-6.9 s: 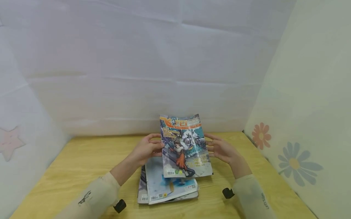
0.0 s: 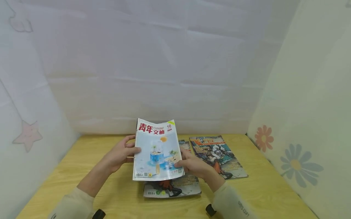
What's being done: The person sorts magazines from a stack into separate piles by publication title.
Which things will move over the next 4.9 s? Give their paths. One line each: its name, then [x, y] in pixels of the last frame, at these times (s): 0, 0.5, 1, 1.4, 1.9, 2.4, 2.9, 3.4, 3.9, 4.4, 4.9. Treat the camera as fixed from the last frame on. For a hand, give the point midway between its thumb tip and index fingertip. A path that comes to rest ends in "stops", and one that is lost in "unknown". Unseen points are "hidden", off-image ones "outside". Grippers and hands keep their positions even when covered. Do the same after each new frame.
white magazine with red title and popsicle picture: [157, 150] [138, 146] [122, 158] [121, 155] [115, 155] stops
comic-cover magazine with orange title: [172, 181] [172, 181] [172, 181] [172, 181] [172, 181] [172, 181] [172, 181] [172, 181] [172, 181] [175, 164] [174, 165]
left hand: [134, 142] [114, 139] [104, 150] [101, 152] [92, 151] [93, 150] [94, 148] [117, 145] [143, 155] [151, 160] [147, 160]
right hand: [169, 154] [150, 153] [130, 163] [131, 166] [129, 169] [132, 164] [154, 160] [180, 158] [187, 155] [186, 160] [187, 159]

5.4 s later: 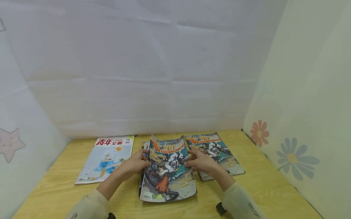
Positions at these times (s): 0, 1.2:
comic-cover magazine with orange title: [168, 168] [177, 143]
left hand: [145, 157] [148, 142]
right hand: [181, 156] [194, 138]

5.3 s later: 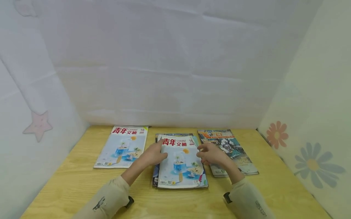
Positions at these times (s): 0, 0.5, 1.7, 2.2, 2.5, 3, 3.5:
white magazine with red title and curled corners: [180, 160] [180, 160] [184, 160] [183, 154] [181, 148] [173, 142] [167, 141]
left hand: [161, 146] [161, 145] [162, 150] [161, 144] [158, 139] [150, 134] [147, 133]
right hand: [193, 150] [194, 156] [199, 155] [198, 147] [196, 142] [189, 147] [184, 149]

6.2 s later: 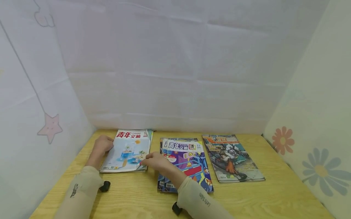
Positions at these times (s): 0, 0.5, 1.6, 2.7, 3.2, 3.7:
purple illustrated magazine: [185, 164] [185, 164] [185, 164] [188, 165] [187, 165] [182, 158]
right hand: [138, 159] [146, 147] [194, 157] [199, 161] [196, 155] [193, 150]

